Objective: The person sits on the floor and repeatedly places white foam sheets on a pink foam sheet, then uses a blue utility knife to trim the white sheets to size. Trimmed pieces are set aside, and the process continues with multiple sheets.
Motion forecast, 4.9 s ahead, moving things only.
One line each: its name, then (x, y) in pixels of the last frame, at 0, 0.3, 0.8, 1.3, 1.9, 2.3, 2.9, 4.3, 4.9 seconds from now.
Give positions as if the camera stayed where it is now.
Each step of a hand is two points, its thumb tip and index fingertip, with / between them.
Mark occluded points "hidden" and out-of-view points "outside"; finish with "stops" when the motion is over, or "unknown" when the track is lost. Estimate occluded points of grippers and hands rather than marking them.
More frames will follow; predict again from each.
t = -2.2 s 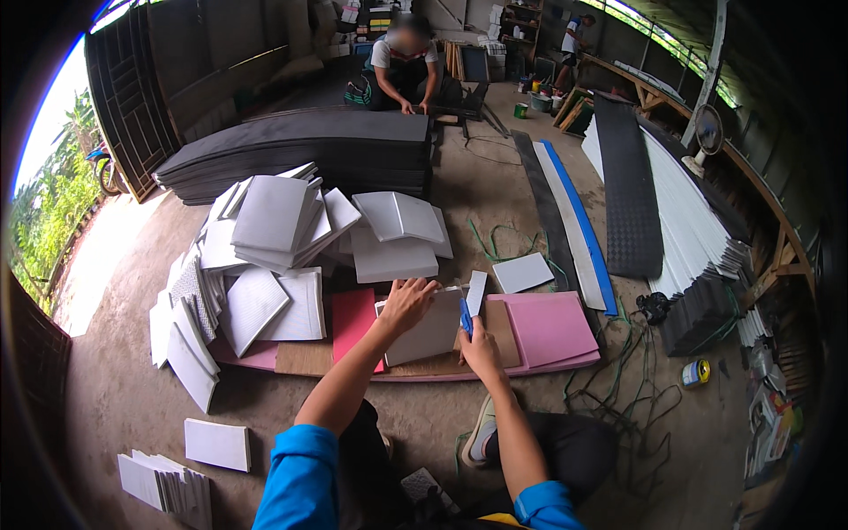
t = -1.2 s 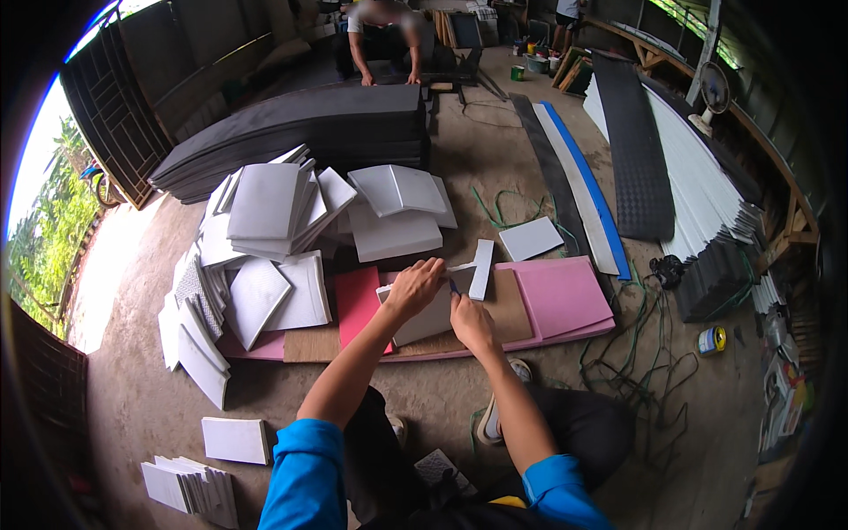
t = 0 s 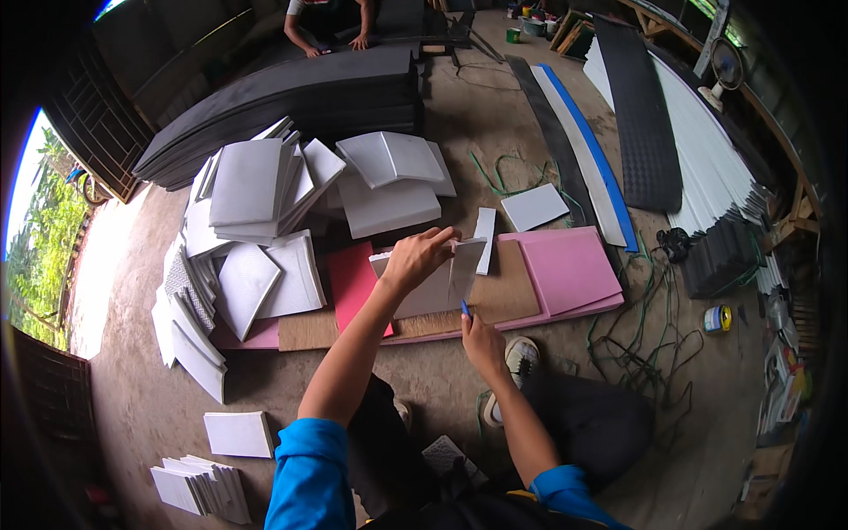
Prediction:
blue utility knife: (465, 310) (463, 305) (453, 318) (461, 339) (492, 277) (503, 255) (519, 218) (553, 221) (525, 238)
white foam sheet: (427, 280) (428, 278) (427, 273) (428, 292) (410, 269) (407, 256) (419, 260) (453, 270) (377, 266)
narrow white foam strip: hidden hidden hidden hidden (441, 214) (438, 210) (425, 214) (563, 151) (506, 207)
left hand: (453, 256)/(452, 237) (459, 255)/(456, 236) (460, 256)/(449, 249) (468, 265)/(455, 256) (378, 211)/(365, 211) (386, 221)/(369, 224) (361, 216)/(358, 223) (394, 257)/(384, 250) (328, 268)/(325, 281)
right hand: (465, 316)/(473, 323) (461, 315)/(469, 318) (451, 324)/(458, 330) (458, 343)/(467, 347) (501, 286)/(503, 289) (488, 266)/(487, 270) (505, 238)/(524, 227) (544, 203)/(555, 209) (504, 241)/(514, 239)

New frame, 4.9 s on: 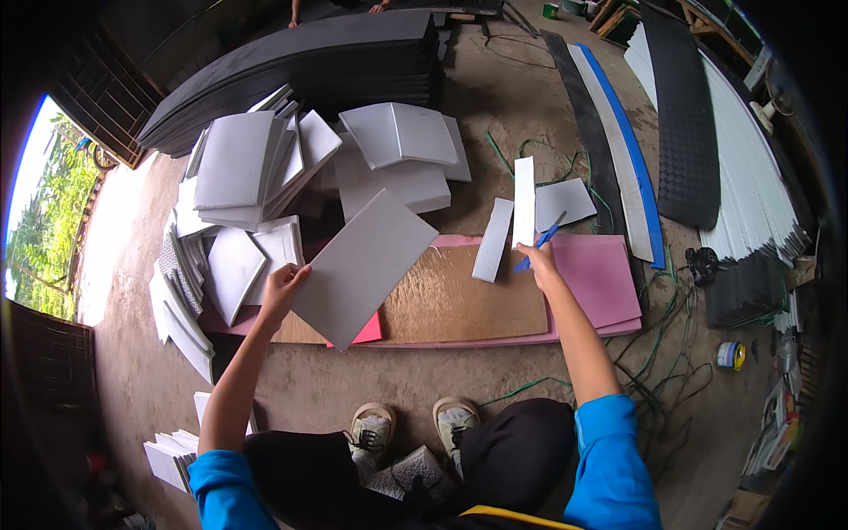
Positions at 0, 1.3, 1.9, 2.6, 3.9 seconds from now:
blue utility knife: (541, 241) (450, 285) stops
white foam sheet: (363, 268) (207, 383) (225, 422) stops
white foam sheet: (235, 270) (235, 270) (235, 270) (235, 270) (315, 273)
left hand: (309, 266)/(306, 278) (239, 420)/(235, 413) (254, 439)/(250, 438) (258, 389)/(234, 386) (273, 333)/(268, 313)
right hand: (517, 242)/(528, 240) (270, 370)/(266, 346) (263, 399)/(260, 391) (279, 258)/(280, 246) (393, 304)/(367, 302)

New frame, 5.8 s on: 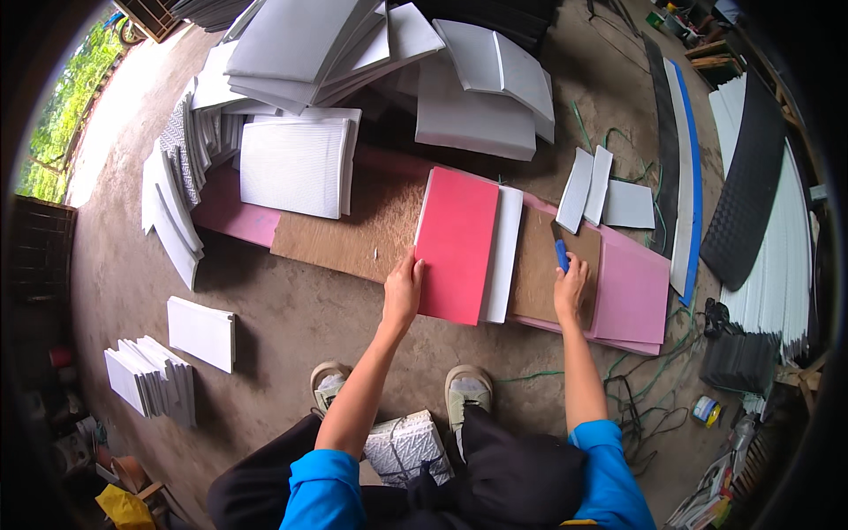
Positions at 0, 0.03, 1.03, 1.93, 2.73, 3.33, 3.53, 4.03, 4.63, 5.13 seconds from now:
blue utility knife: (560, 250) (563, 253) (568, 265) (568, 265) (568, 265) (568, 265) (560, 253) (579, 252) (556, 244) (527, 214)
white foam sheet: (501, 254) (501, 256) (536, 240) stops
red rectangular template: (454, 246) (455, 248) (498, 246) (500, 242) (506, 241) (505, 256) (484, 253) (473, 250) (460, 246) (464, 253)
left hand: (419, 263)/(415, 249) (421, 265)/(415, 250) (465, 322)/(467, 269) (465, 317)/(466, 270) (473, 285)/(457, 245) (516, 296)/(508, 240) (510, 305)/(509, 242) unknown
right hand: (555, 267)/(564, 251) (561, 269)/(571, 254) (517, 267)/(528, 247) (517, 265)/(526, 243) (519, 263)/(527, 241) (519, 270)/(530, 249) (551, 267)/(560, 249) (573, 269)/(578, 263) (548, 245)/(543, 254) (521, 195)/(525, 196)

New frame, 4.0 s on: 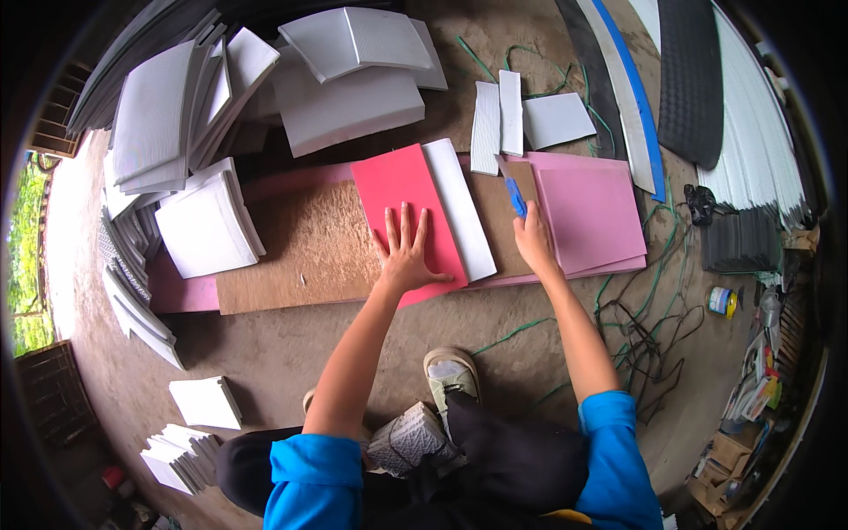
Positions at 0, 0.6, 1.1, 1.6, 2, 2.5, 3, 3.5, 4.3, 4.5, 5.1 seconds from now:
blue utility knife: (514, 195) (478, 200) (441, 177) (462, 218) (488, 306) (485, 285) (469, 279) (454, 182) (434, 171) (440, 176) (482, 285)
red rectangular template: (414, 223) (407, 223) (409, 226) (412, 226) (409, 218) (405, 211) (401, 205) (401, 204) (405, 208) stops
right hand: (515, 214)/(519, 206) (473, 203)/(472, 213) (430, 159)/(437, 158) (442, 204)/(450, 217) (475, 290)/(479, 295) (473, 275)/(477, 286) (465, 283)/(474, 283) (448, 180)/(456, 184) (420, 150)/(423, 161) (425, 162)/(428, 175) (472, 277)/(480, 278)

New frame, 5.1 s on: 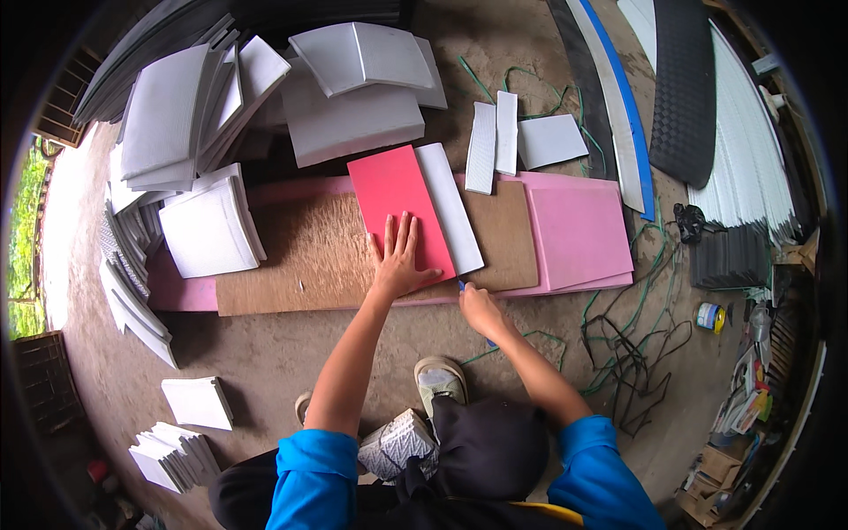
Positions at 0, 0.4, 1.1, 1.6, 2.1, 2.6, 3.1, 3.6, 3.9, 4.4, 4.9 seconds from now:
blue utility knife: (470, 299) (478, 218) (527, 178) (453, 155) (348, 221) (267, 294) (263, 299) (265, 300) (266, 297) (276, 297) (341, 236)
white foam sheet: (450, 208) (441, 202) (442, 192) (249, 330) (212, 341) (228, 379) (229, 372) (235, 362) (235, 360) (236, 338) (205, 286)
red rectangular template: (401, 219) (405, 219) (358, 224) stops
narrow white foam strip: hidden hidden (476, 147) (339, 152) (254, 251) (258, 244) (264, 239) (270, 237) (273, 237) (270, 230) (365, 199)
left hand: (439, 276)/(410, 219) (452, 245)/(415, 214) (366, 210)/(334, 178) (169, 205)/(165, 178) (201, 279)/(191, 265) (208, 298)/(198, 281) (221, 291)/(207, 282) (230, 288)/(211, 281) (233, 290)/(213, 282) (232, 279)/(218, 273) (139, 279)/(131, 274)
right hand: (461, 292)/(469, 293) (459, 218)/(476, 219) (497, 183)/(517, 172) (402, 184)/(424, 159) (341, 217)/(333, 217) (269, 322)/(290, 292) (269, 322)/(300, 314) (272, 323)/(305, 314) (273, 324)/(306, 313) (272, 311)/(306, 304) (335, 245)/(367, 248)

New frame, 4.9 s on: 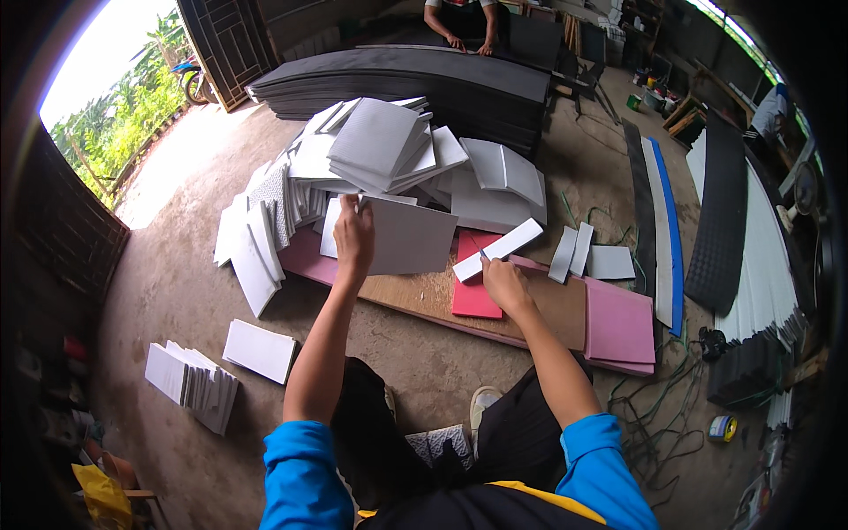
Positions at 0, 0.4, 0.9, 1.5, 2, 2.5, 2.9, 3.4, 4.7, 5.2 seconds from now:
blue utility knife: (484, 258) (470, 247) (474, 292) (457, 285) stops
white foam sheet: (401, 237) (348, 238) (329, 301) (261, 352) (256, 348) stops
white foam sheet: (331, 231) (331, 231) (331, 231) (331, 231) (331, 231) (342, 231) (342, 224) (330, 219) (471, 265) (503, 257)
narrow white foam strip: (498, 249) (501, 254) (504, 258) (504, 258) (504, 258) (504, 258) (504, 258) (504, 258) (572, 243) (578, 248)
left hand: (366, 205)/(356, 200) (311, 284)/(298, 272) (337, 360)/(322, 346) (293, 382)/(278, 383) (295, 375)/(273, 374) (374, 294)/(363, 275) (382, 279)/(376, 257) (322, 262)/(325, 270) (409, 317)/(419, 314) (472, 307)/(481, 298)
right hand: (483, 258)/(494, 273) (471, 259)/(484, 251) (421, 298)/(420, 281) (305, 346)/(302, 338) (332, 323)/(324, 319) (410, 249)/(419, 237) (390, 239)/(409, 234) (400, 236)/(404, 233) (570, 281)/(551, 266) (539, 302)/(539, 297)

